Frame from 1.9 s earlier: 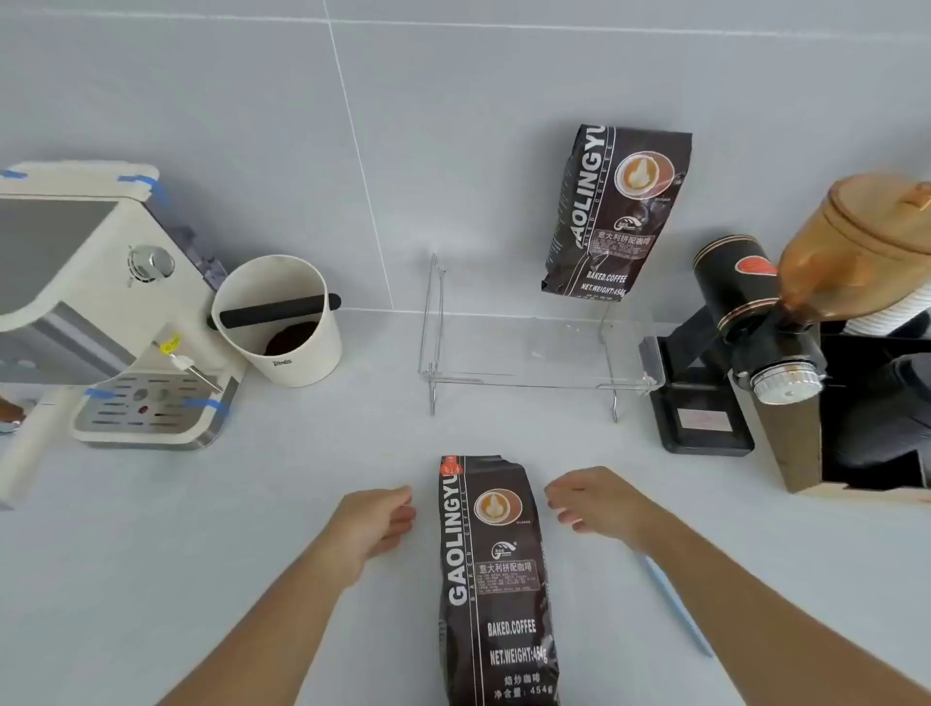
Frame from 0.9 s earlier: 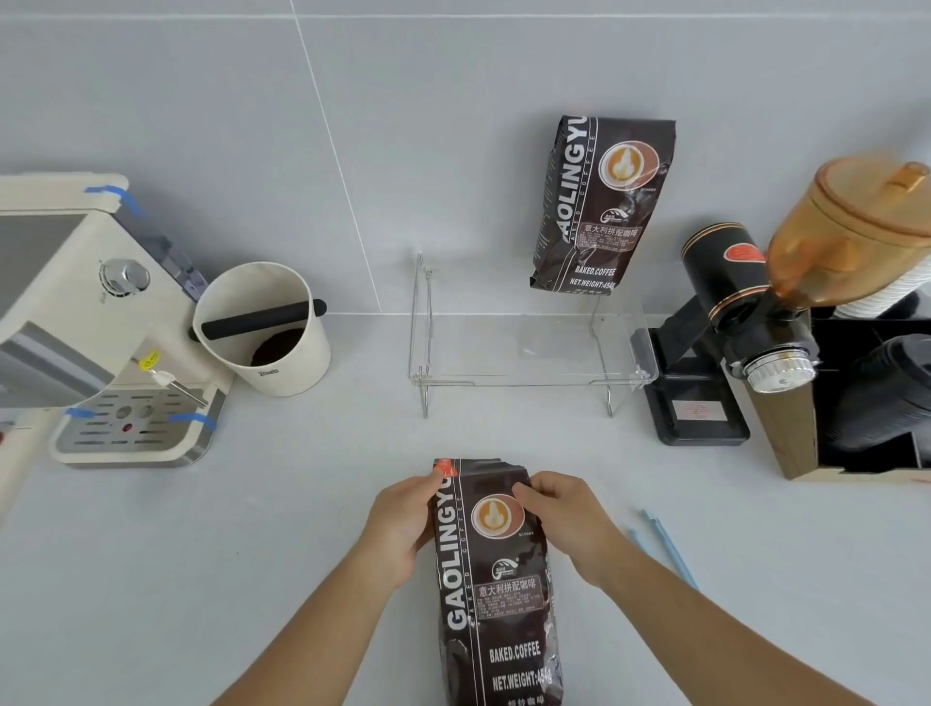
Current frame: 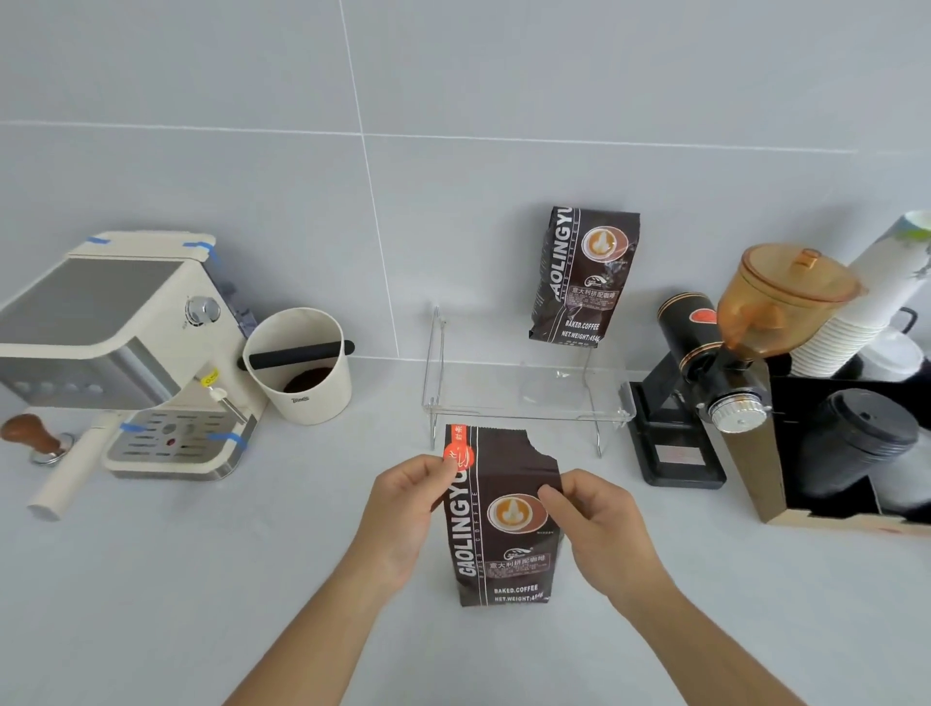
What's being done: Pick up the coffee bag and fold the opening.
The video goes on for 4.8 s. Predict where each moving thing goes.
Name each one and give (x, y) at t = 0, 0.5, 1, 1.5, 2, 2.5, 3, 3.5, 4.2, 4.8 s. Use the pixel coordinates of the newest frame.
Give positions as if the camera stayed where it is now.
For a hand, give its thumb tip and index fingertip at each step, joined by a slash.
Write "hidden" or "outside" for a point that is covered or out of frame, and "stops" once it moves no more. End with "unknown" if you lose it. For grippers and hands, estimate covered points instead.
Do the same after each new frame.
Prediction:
dark brown coffee bag: (503, 530) (510, 534) (512, 535) (508, 535) (507, 537) (508, 538) (508, 542) (510, 557) stops
left hand: (457, 463)/(470, 481) (473, 453)/(481, 468) (466, 440)/(478, 460) (469, 451)/(477, 434) (481, 469)/(487, 454) (476, 469)/(483, 456) (485, 508)/(485, 472) (484, 511)/(489, 492) (512, 496)/(503, 508) (472, 495)/(490, 498)
right hand: (542, 491)/(544, 514) (550, 487)/(548, 455) (536, 444)/(538, 423) (521, 466)/(514, 441) (516, 468)/(511, 466) (521, 470)/(516, 470) (519, 471)/(510, 471) (519, 489)/(523, 516) (541, 499)/(519, 506) (556, 492)/(542, 495)

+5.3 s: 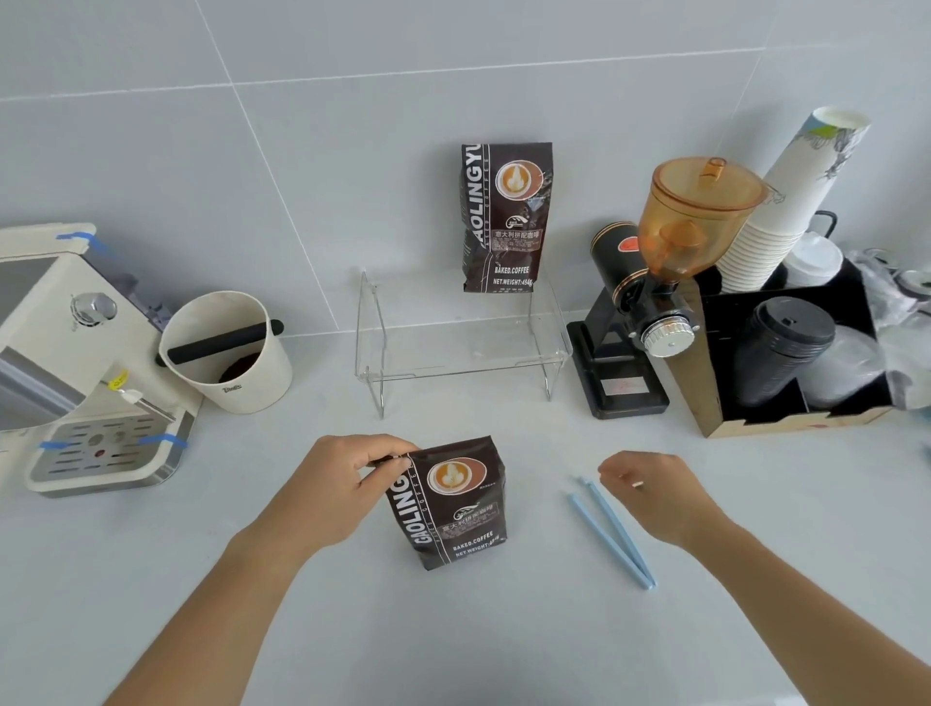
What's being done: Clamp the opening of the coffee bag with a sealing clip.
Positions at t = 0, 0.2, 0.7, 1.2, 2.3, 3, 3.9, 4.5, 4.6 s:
light blue sealing clip: (615, 533) (615, 533) (607, 521) (566, 441) (516, 427) (456, 438) (437, 448) stops
left hand: (401, 459)/(423, 460) (405, 463)/(432, 466) (403, 464)/(424, 457) (402, 451)/(420, 441) (395, 447)/(415, 432) (376, 456)/(391, 423) (376, 457)/(383, 443) stops
right hand: (610, 477)/(602, 486) (615, 529)/(618, 520) (624, 542)/(625, 528) (578, 474)/(579, 462) (545, 442)/(532, 422) (498, 410)/(474, 427) (493, 441)/(478, 419) (487, 448)/(472, 421) (486, 448)/(472, 421)

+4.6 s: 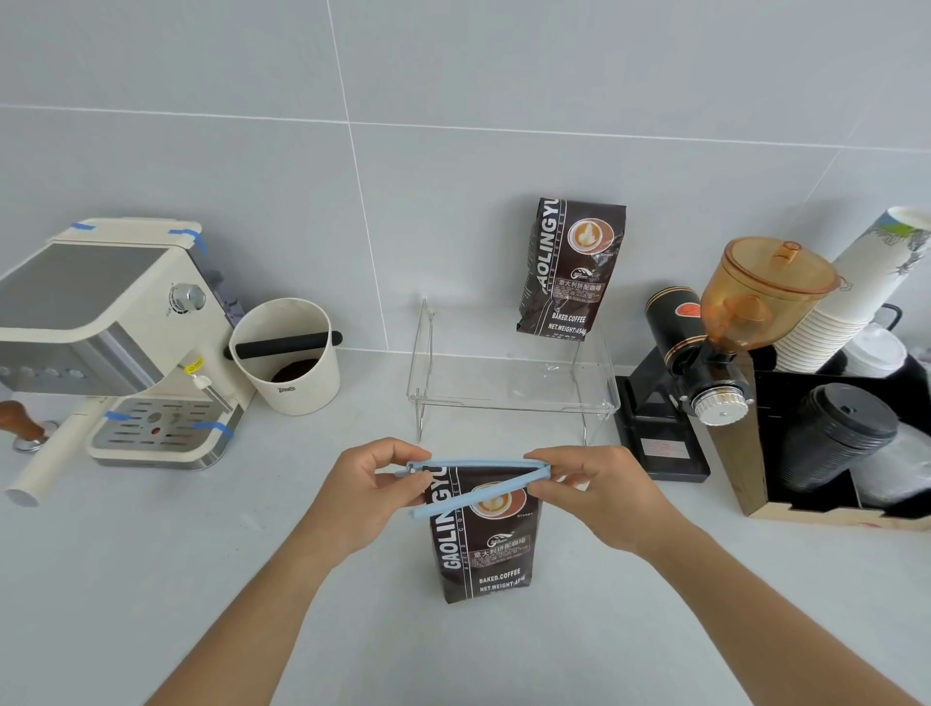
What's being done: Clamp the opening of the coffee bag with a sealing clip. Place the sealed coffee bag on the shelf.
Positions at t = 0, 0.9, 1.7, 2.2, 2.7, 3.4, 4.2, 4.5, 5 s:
dark brown coffee bag: (486, 533) (482, 532) (482, 538) (482, 538) (483, 541) (484, 537) (483, 449) (481, 365) (470, 267)
light blue sealing clip: (482, 480) (473, 471) (479, 478) (481, 478) (490, 481) (475, 483) (479, 380) (476, 287) (458, 188)
left hand: (425, 478)/(431, 465) (421, 492)/(433, 462) (418, 495)/(428, 473) (459, 485)/(464, 459) (476, 483)/(478, 476) (447, 550)/(447, 501) (446, 485)/(438, 428) (445, 395)/(439, 339) (437, 279)/(443, 258)
right hand: (533, 487)/(522, 458) (528, 479)/(522, 472) (528, 491)/(528, 472) (525, 489)/(518, 468) (512, 485)/(515, 470) (518, 538)/(506, 479) (517, 475)/(518, 419) (513, 386)/(520, 333) (496, 285)/(500, 240)

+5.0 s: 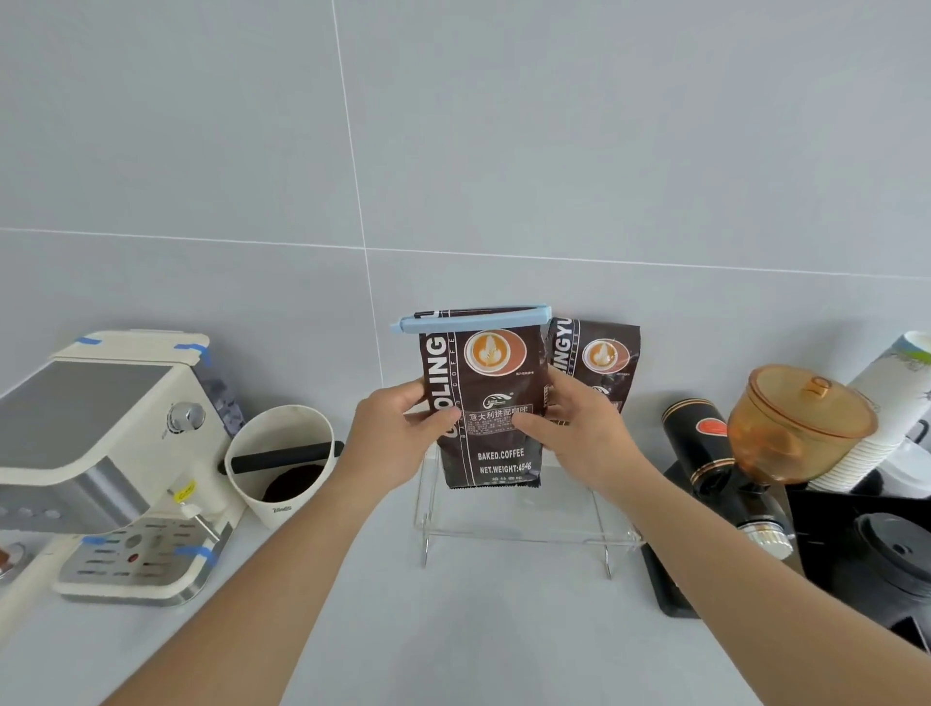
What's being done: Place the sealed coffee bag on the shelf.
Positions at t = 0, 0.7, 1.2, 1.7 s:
dark brown coffee bag: (487, 399) (479, 383) (482, 377) (482, 371)
left hand: (452, 413)/(458, 389) (450, 389)/(457, 368) (459, 395)/(460, 363) (458, 392)/(457, 356)
right hand: (514, 418)/(517, 370) (497, 402)/(498, 365) (503, 390)/(506, 377) (497, 384)/(498, 359)

